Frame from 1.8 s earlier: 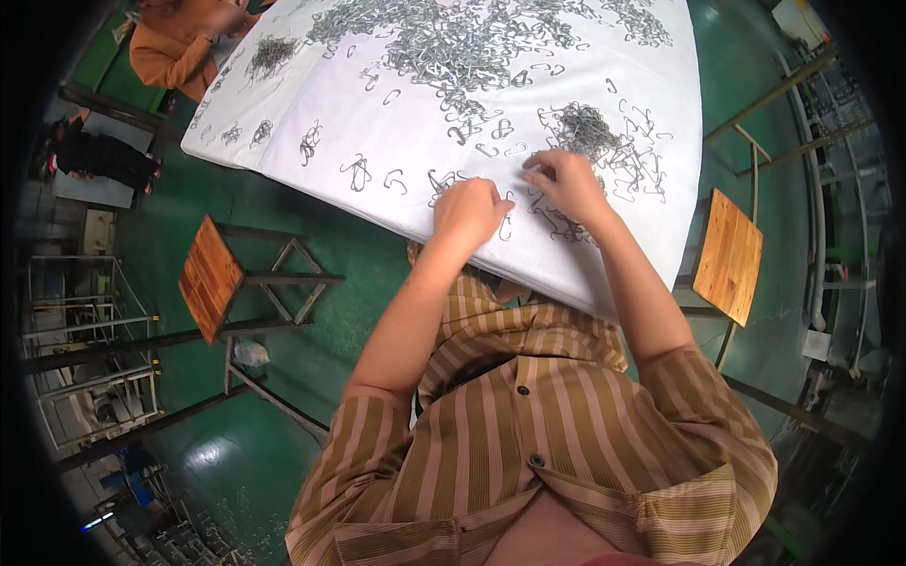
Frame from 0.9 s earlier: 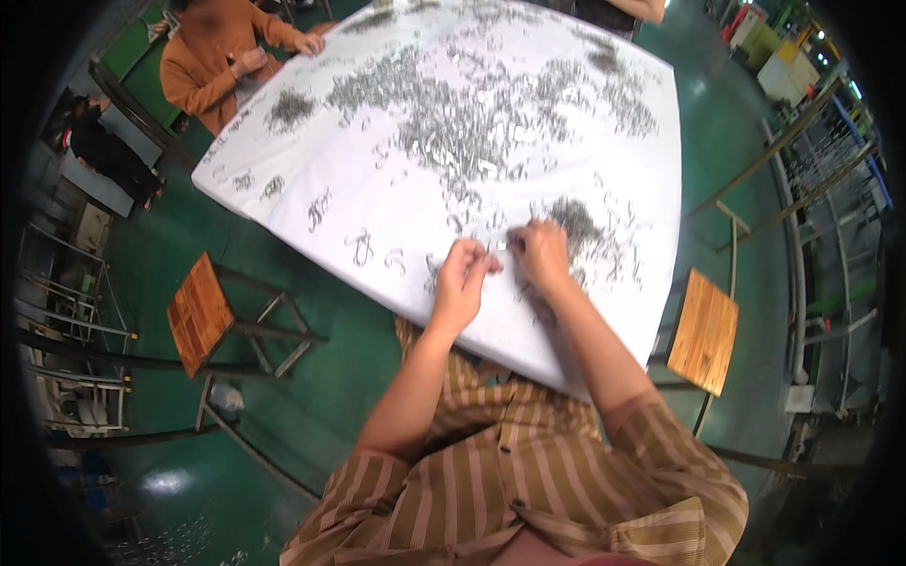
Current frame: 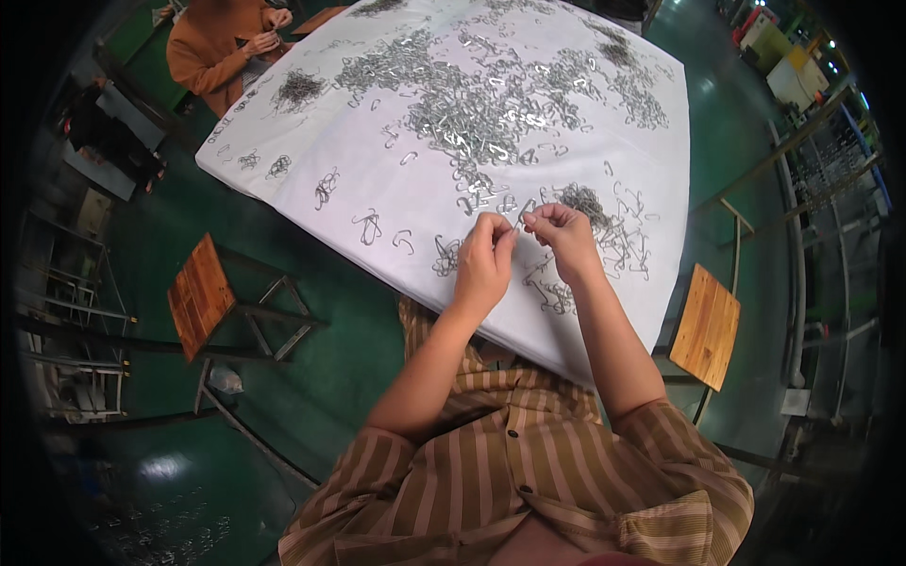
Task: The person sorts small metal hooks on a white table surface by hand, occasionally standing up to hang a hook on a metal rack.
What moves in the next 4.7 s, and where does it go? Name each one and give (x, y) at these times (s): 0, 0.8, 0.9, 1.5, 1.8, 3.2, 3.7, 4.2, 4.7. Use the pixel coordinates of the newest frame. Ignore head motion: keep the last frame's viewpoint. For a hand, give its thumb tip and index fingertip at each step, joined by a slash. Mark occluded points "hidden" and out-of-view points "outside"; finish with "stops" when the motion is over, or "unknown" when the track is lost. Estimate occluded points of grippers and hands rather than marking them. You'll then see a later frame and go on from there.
chain of linked metal hooks: (514, 229) (534, 227) (535, 227) (544, 234) (546, 235) (585, 261) (577, 265) (543, 329) (517, 368)
thin wire link: (524, 218) (537, 223) (538, 223) (554, 211) (553, 214) hidden hidden hidden hidden
left hand: (508, 231)/(503, 233) (524, 231)/(523, 226) (524, 231)/(523, 227) (526, 245)/(523, 221) (529, 248)/(525, 216) unknown
right hand: (523, 217)/(529, 220) (536, 219)/(540, 226) (537, 218)/(541, 225) (552, 217)/(558, 224) (555, 215)/(561, 223) (584, 259)/(592, 263) (571, 267)/(580, 269) (538, 333)/(548, 332) (514, 376)/(522, 371)

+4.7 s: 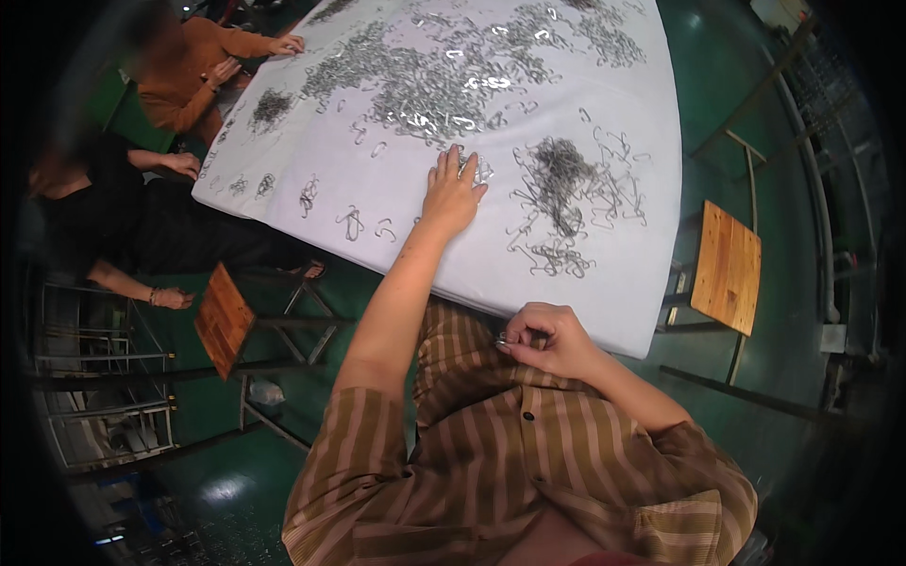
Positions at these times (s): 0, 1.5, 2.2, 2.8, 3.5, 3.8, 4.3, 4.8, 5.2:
chain of linked metal hooks: (501, 341) (488, 311) (491, 313) (489, 311) (491, 299) (489, 294) (484, 304) (488, 317) (494, 315)
flat silver hook: hidden (468, 301) (484, 311) hidden hidden hidden hidden hidden hidden
thin wire link: hidden hidden hidden (498, 191) (494, 264) (483, 279) hidden hidden hidden
left hand: (481, 189)/(470, 158) (466, 302)/(465, 298) (477, 310)/(481, 306) (482, 315)/(486, 307) (488, 301)/(486, 296) (486, 302)/(482, 299) (450, 246)/(449, 234) (516, 244)/(513, 242) (503, 239)/(499, 237)
right hand: (507, 349)/(514, 342) (494, 321)/(499, 318) (500, 320)/(503, 315) (496, 199)/(503, 190) (507, 277)/(508, 274) (499, 292)/(498, 288) (497, 310)/(495, 305) (504, 325)/(503, 321) (508, 322)/(508, 318)

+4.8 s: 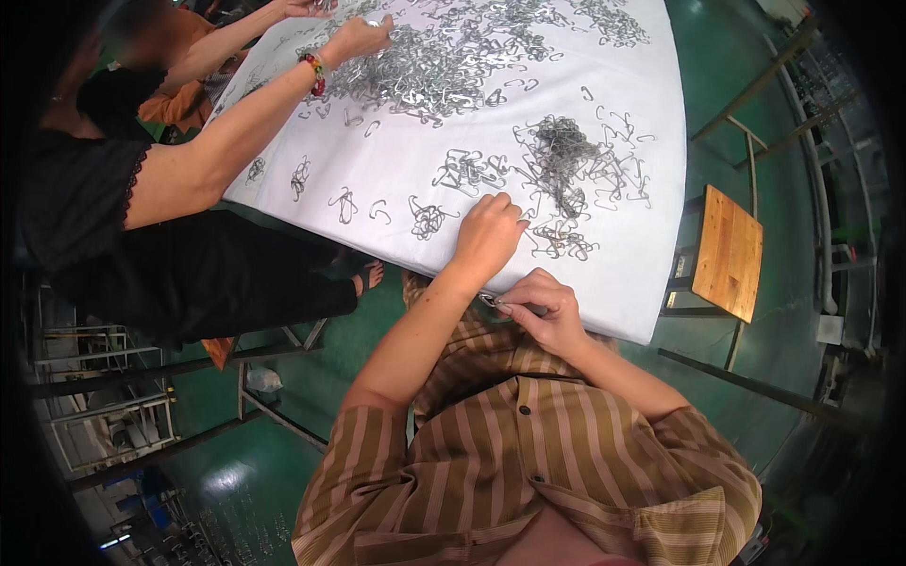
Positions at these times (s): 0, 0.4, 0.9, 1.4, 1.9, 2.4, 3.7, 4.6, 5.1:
chain of linked metal hooks: (490, 300) (496, 298) (494, 289) (492, 298) (501, 303) (506, 302) (505, 299) (508, 295) (500, 300)
flat silver hook: hidden (516, 215) (475, 264) (488, 296) hidden hidden hidden hidden hidden
thin wire link: hidden hidden hidden hidden (502, 162) (515, 173) (511, 271) (511, 290) hidden
left hand: (517, 224)/(514, 223) (504, 219)/(500, 218) (473, 270)/(473, 262) (474, 287)/(476, 285) (492, 302)/(494, 297) (503, 304)/(502, 297) (498, 293)/(494, 290) (498, 308)/(497, 295) (511, 228)/(509, 223)
right hand: (506, 308)/(505, 304) (510, 306)/(510, 302) (505, 299)/(505, 295) (510, 297)/(508, 291) (506, 169)/(509, 160) (514, 178)/(519, 170) (536, 270)/(502, 257) (508, 295)/(500, 282) (516, 305)/(496, 293)

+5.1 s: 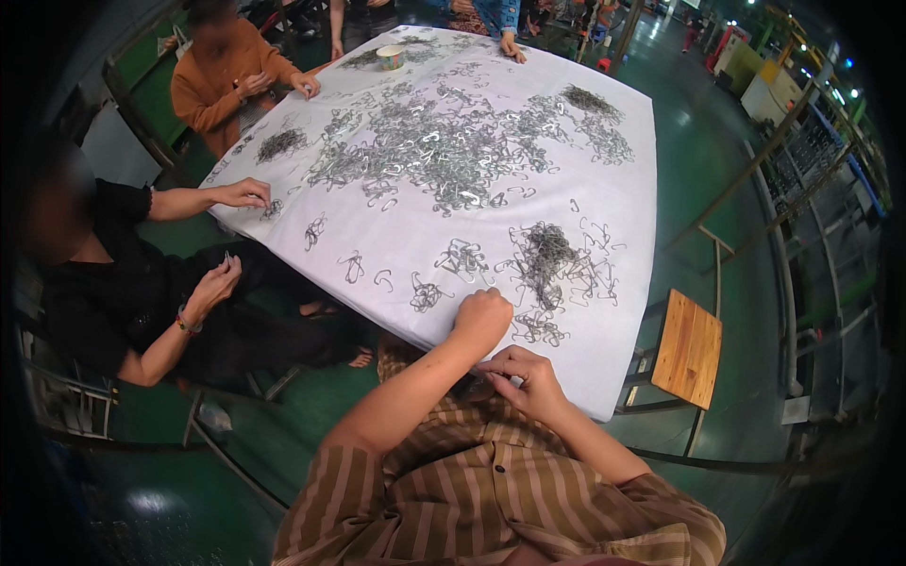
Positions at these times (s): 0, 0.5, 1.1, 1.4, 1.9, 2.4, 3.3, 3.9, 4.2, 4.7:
flat silver hook: hidden (479, 301) (488, 356) (481, 358) hidden hidden hidden hidden hidden hidden
thin wire link: hidden hidden hidden hidden hidden (505, 268) (490, 360) hidden hidden hidden
left hand: (492, 315)/(490, 312) (481, 308)/(478, 308) (484, 359)/(481, 355) (478, 356)/(479, 351) (469, 365)/(470, 362) (471, 369)/(471, 363) (475, 374)/(472, 366) (458, 269)/(459, 254) (491, 299)/(495, 293) (499, 323)/(500, 321)
right hand: (493, 378)/(478, 365) (493, 374)/(480, 362) (490, 367)/(482, 353) (484, 370)/(482, 349) (515, 309)/(513, 289) (503, 272)/(512, 267) (487, 363)/(486, 360) (476, 381)/(479, 377) (482, 388)/(485, 384) (478, 394)/(484, 387)

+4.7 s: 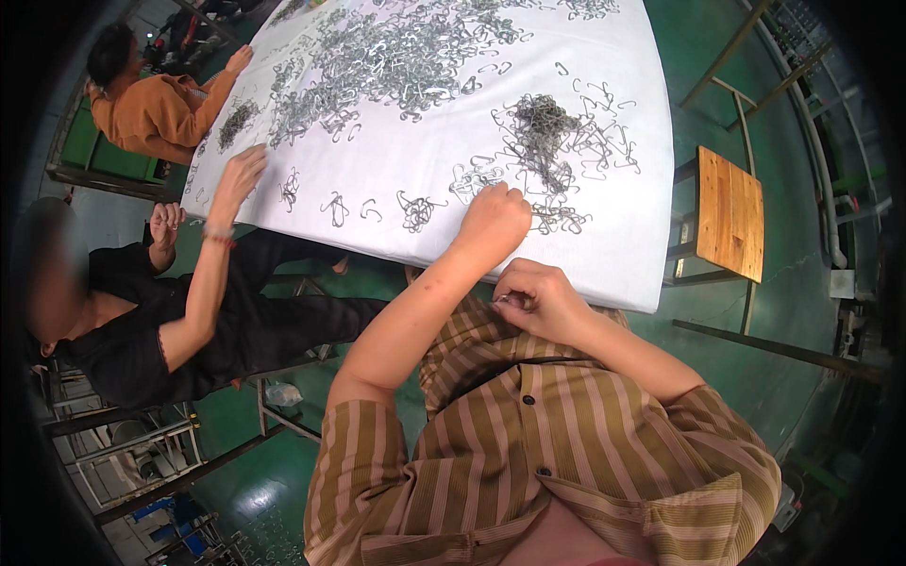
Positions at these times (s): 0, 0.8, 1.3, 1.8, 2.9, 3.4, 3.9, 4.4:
chain of linked metal hooks: (503, 301) (500, 300) (498, 286) (494, 286) (495, 288) (498, 286) stops
flat silver hook: hidden (498, 213) (490, 272) (491, 283) hidden hidden hidden hidden
thin wire link: hidden hidden hidden hidden (506, 174) (503, 160) (490, 157) (490, 164)
left hand: (510, 219)/(511, 217) (488, 224)/(487, 223) (488, 285)/(480, 280) (481, 280)/(479, 273) (485, 283)/(481, 280) (488, 282)/(487, 275) stops
right hand: (500, 308)/(504, 300) (498, 306)/(502, 300) (500, 292)/(504, 285) (511, 278)/(508, 268) (503, 182)/(507, 173) (501, 170)/(503, 165) (492, 165)/(495, 161) (495, 169)/(489, 163)

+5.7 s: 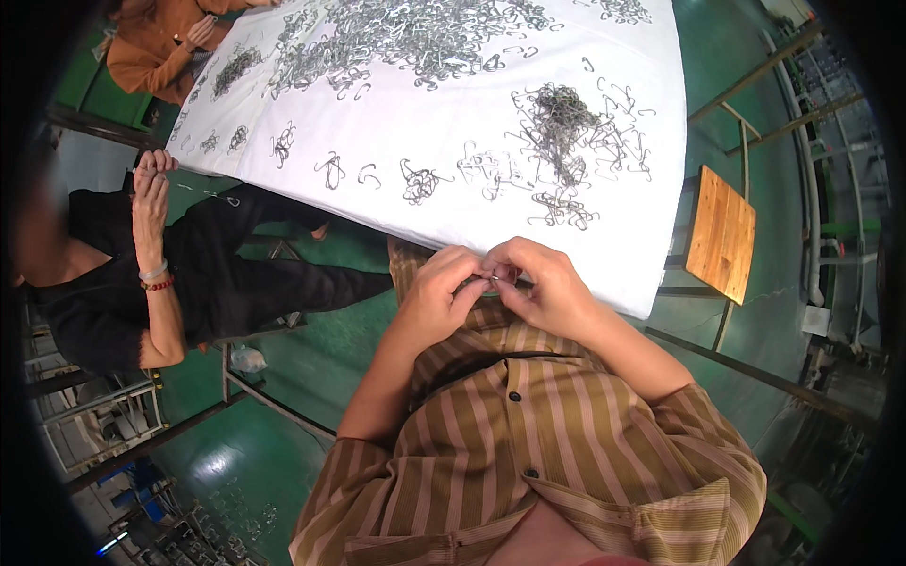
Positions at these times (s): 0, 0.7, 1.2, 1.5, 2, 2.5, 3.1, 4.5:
chain of linked metal hooks: (491, 279) (503, 282) (504, 284) (507, 269) (508, 270) (501, 262) (501, 261) (516, 262)
flat silver hook: hidden hidden hidden (498, 238) (506, 261) hidden hidden hidden
thin wire link: hidden hidden hidden hidden hidden (534, 187) (531, 199) (521, 253)
left hand: (481, 281)/(482, 271) (516, 226)/(516, 221) (521, 216)/(523, 212) (498, 247)/(496, 242) (500, 258)/(499, 250) (494, 261)/(497, 255) (494, 260)/(495, 253) (514, 269)/(507, 266)
right hand: (501, 284)/(491, 266) (516, 290)/(520, 283) (515, 291)/(520, 287) (518, 279)/(524, 276) (516, 278)/(521, 276) (536, 199)/(541, 190) (530, 201)/(529, 201) (522, 240)/(529, 239)

